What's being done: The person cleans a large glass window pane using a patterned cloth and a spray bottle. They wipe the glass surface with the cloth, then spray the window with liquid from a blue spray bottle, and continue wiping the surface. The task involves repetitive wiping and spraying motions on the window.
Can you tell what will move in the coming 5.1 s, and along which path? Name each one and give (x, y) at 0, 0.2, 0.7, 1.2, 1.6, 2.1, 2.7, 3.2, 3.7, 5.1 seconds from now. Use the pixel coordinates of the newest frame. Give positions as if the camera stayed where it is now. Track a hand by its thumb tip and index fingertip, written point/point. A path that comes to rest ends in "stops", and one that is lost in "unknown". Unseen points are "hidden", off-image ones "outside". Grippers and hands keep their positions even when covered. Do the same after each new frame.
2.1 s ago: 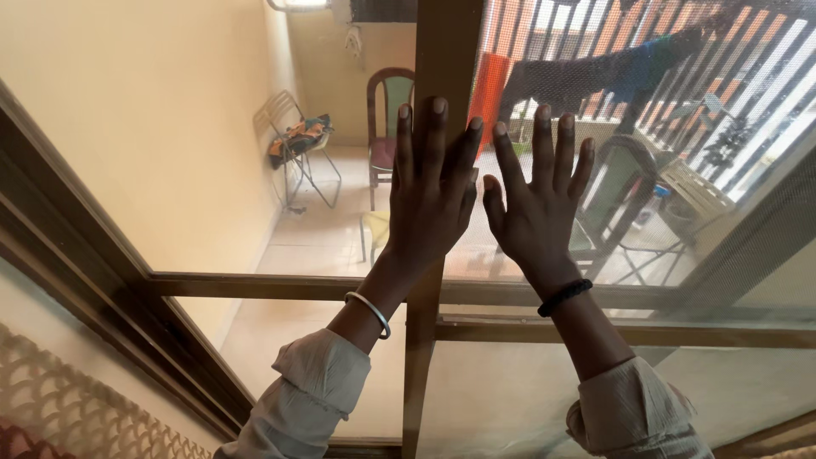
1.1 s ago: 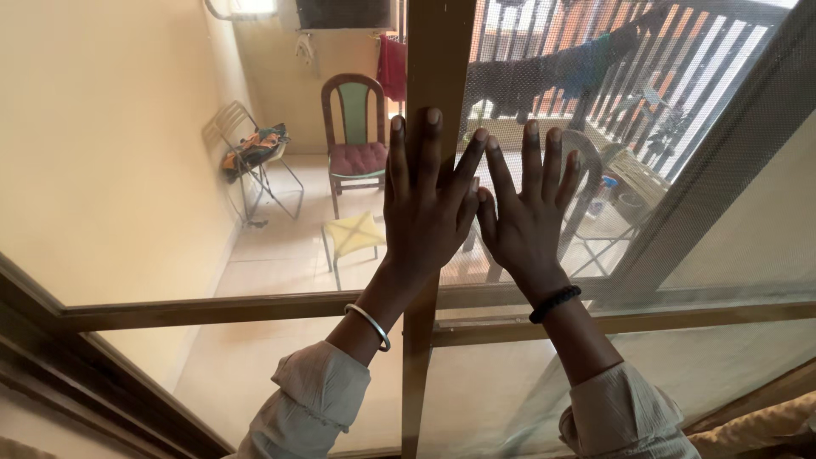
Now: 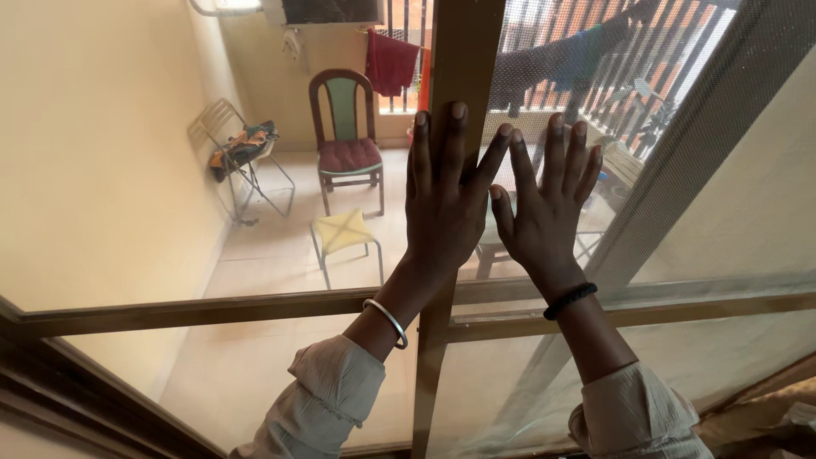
brown-framed sliding mesh screen door: (650, 242) (661, 245) (699, 248) (723, 246) (738, 244) (750, 241) (773, 241) outside outside outside
left hand: (492, 174)/(506, 130) (508, 175)/(524, 131) (559, 178)/(587, 133) (593, 178)/(631, 133) (613, 179)/(654, 133) (632, 175)/(669, 131) (671, 175)/(698, 135) (716, 183)/(742, 140) (722, 186)/(753, 145) (753, 188)/(790, 142)
right hand: (495, 184)/(518, 133) (511, 184)/(534, 135) (559, 185)/(586, 134) (593, 187)/(625, 135) (611, 185)/(648, 135) (627, 184)/(666, 133) (650, 183)/(695, 134) (699, 185)/(742, 141) (710, 192)/(756, 148) (726, 205)/(778, 158)

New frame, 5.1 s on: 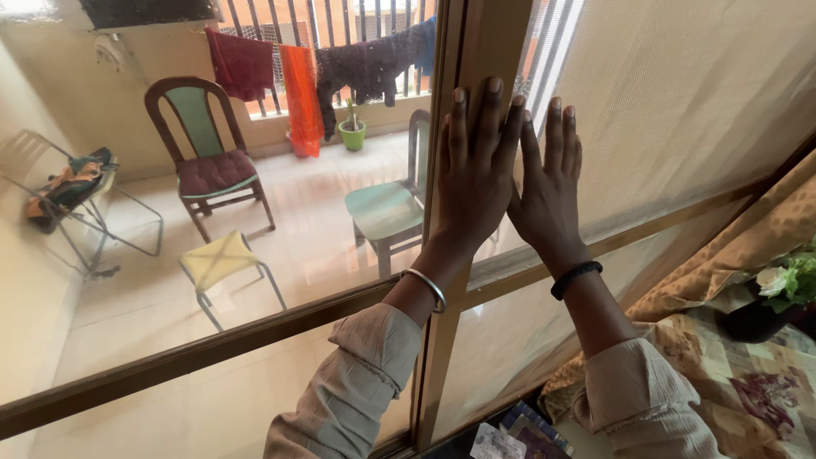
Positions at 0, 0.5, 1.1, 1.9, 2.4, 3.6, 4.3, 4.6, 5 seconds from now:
brown-framed sliding mesh screen door: (637, 172) (631, 178) (603, 185) stops
left hand: (510, 145)/(518, 99) (493, 156)/(516, 102) (516, 241)/(521, 190) (632, 293)/(649, 241) (726, 333)/(754, 280) outside outside outside outside
right hand: (504, 165)/(527, 113) (506, 180)/(528, 126) (548, 254)/(576, 202) (650, 299)/(705, 248) (745, 345)/outside outside outside outside outside

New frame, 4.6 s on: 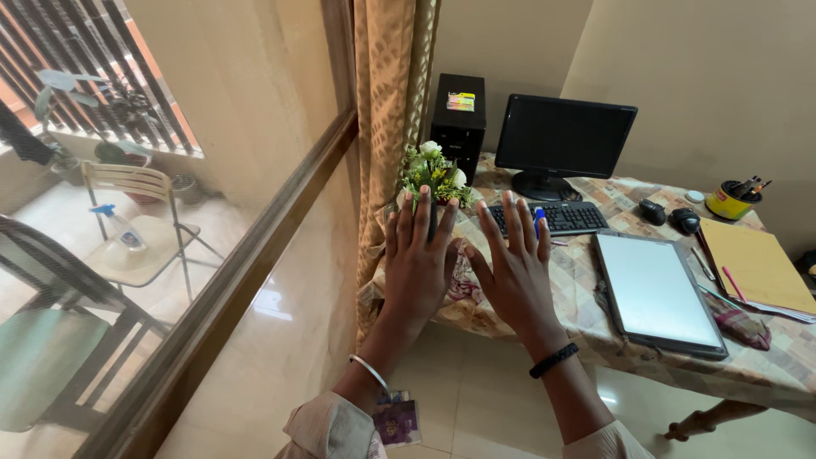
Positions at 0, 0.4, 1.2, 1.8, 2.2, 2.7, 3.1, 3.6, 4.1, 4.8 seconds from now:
clear spray bottle with blue trigger head: (539, 227) (539, 227) (539, 227) (539, 227) (539, 227) (539, 227) (539, 227) (539, 227) (524, 238) (524, 241)
left hand: (459, 240)/(453, 198) (493, 237)/(486, 198) (526, 219)/(522, 188) (529, 222)/(526, 194) (531, 228)/(527, 200) (536, 235)/(521, 204) (534, 236)/(517, 203) (524, 241)/(520, 210) (509, 232)/(521, 213) (505, 226)/(515, 202)
right hand: (469, 250)/(482, 205) (506, 246)/(517, 206) (535, 225)/(546, 194) (539, 220)/(549, 194) (541, 224)/(551, 199) (540, 222)/(548, 198) (534, 224)/(540, 203) (523, 235)/(534, 215) (518, 239)/(526, 216) (516, 228)/(522, 220)

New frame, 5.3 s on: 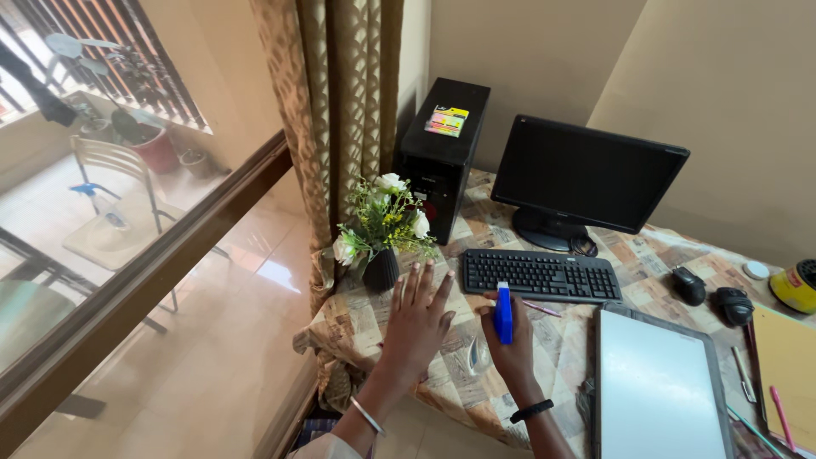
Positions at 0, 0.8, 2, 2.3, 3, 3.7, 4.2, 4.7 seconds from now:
clear spray bottle with blue trigger head: (491, 337) (433, 337) (312, 362) (292, 359) (213, 399) outside outside outside
left hand: (453, 312)/(450, 272) (365, 313)/(348, 268) (242, 350)/(207, 304) (222, 360)/(179, 318) (123, 413)/(53, 382) outside outside outside
right hand: (484, 307)/(490, 296) (418, 306)/(421, 295) (276, 337)/(282, 302) (257, 340)/(258, 303) (151, 384)/(148, 355) outside/(2, 431) outside outside

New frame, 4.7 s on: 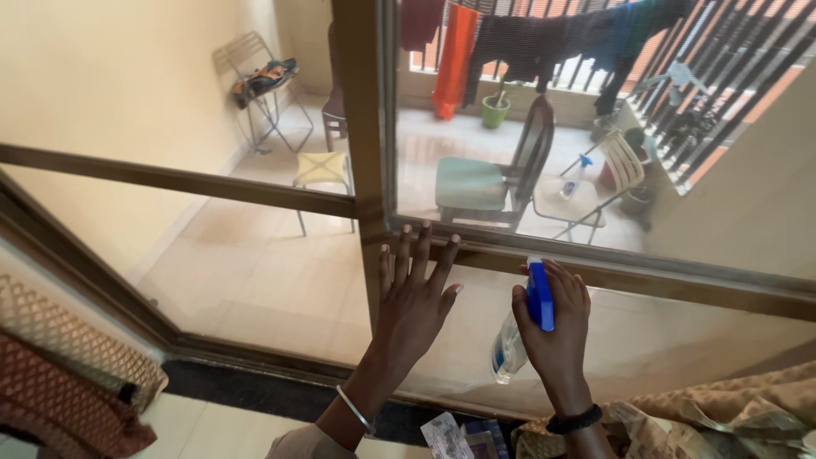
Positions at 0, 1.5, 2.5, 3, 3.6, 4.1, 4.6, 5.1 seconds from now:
clear spray bottle with blue trigger head: (519, 331) (366, 303) (349, 275) (313, 270) (307, 270) (286, 256) (259, 256) (228, 238)
left hand: (459, 288)/(455, 237) (333, 263)/(325, 219) (330, 239)/(315, 193) (303, 235)/(291, 186) (292, 233)/(280, 183) (273, 223)/(259, 174) (242, 213)/(229, 165) (227, 213)/(215, 165)
right hand: (517, 289)/(526, 269) (370, 262)/(384, 241) (347, 240)/(354, 224) (316, 234)/(330, 218) (313, 229)/(326, 221) (290, 216)/(304, 206) (267, 211)/(283, 204) (242, 190)/(253, 193)

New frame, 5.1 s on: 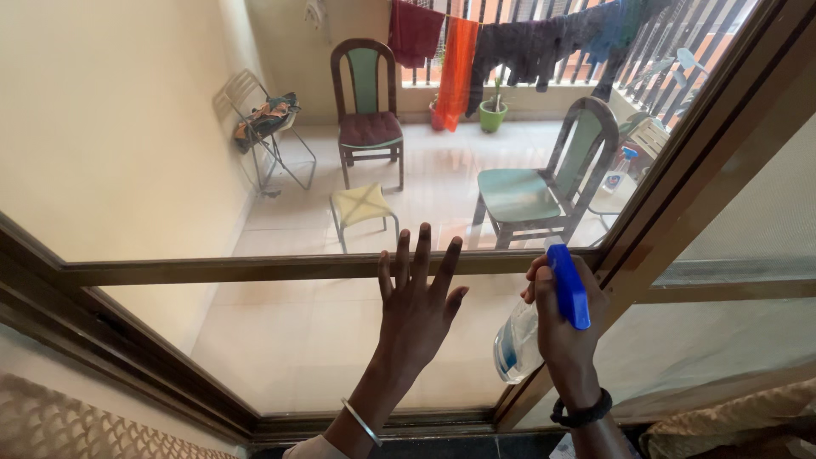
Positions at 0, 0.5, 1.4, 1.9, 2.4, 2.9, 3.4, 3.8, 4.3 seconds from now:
clear spray bottle with blue trigger head: (529, 326) (523, 313) (529, 201) (567, 170) (621, 193) (571, 278) (575, 289) (536, 246) (398, 187)
left hand: (466, 292)/(457, 240) (464, 289)/(454, 236) (473, 284)/(463, 231) (473, 282)/(462, 230) (479, 287)/(470, 233) (481, 287)/(473, 232) (471, 289)/(462, 235) (446, 294)/(435, 239) (384, 292)/(360, 243)
right hand: (541, 268)/(534, 268) (538, 248)/(527, 251) (538, 98)/(535, 101) (599, 38)/(579, 47) (666, 75)/(644, 93) (587, 185)/(575, 191) (613, 200)/(598, 205) (542, 153)/(539, 153) (383, 70)/(376, 78)

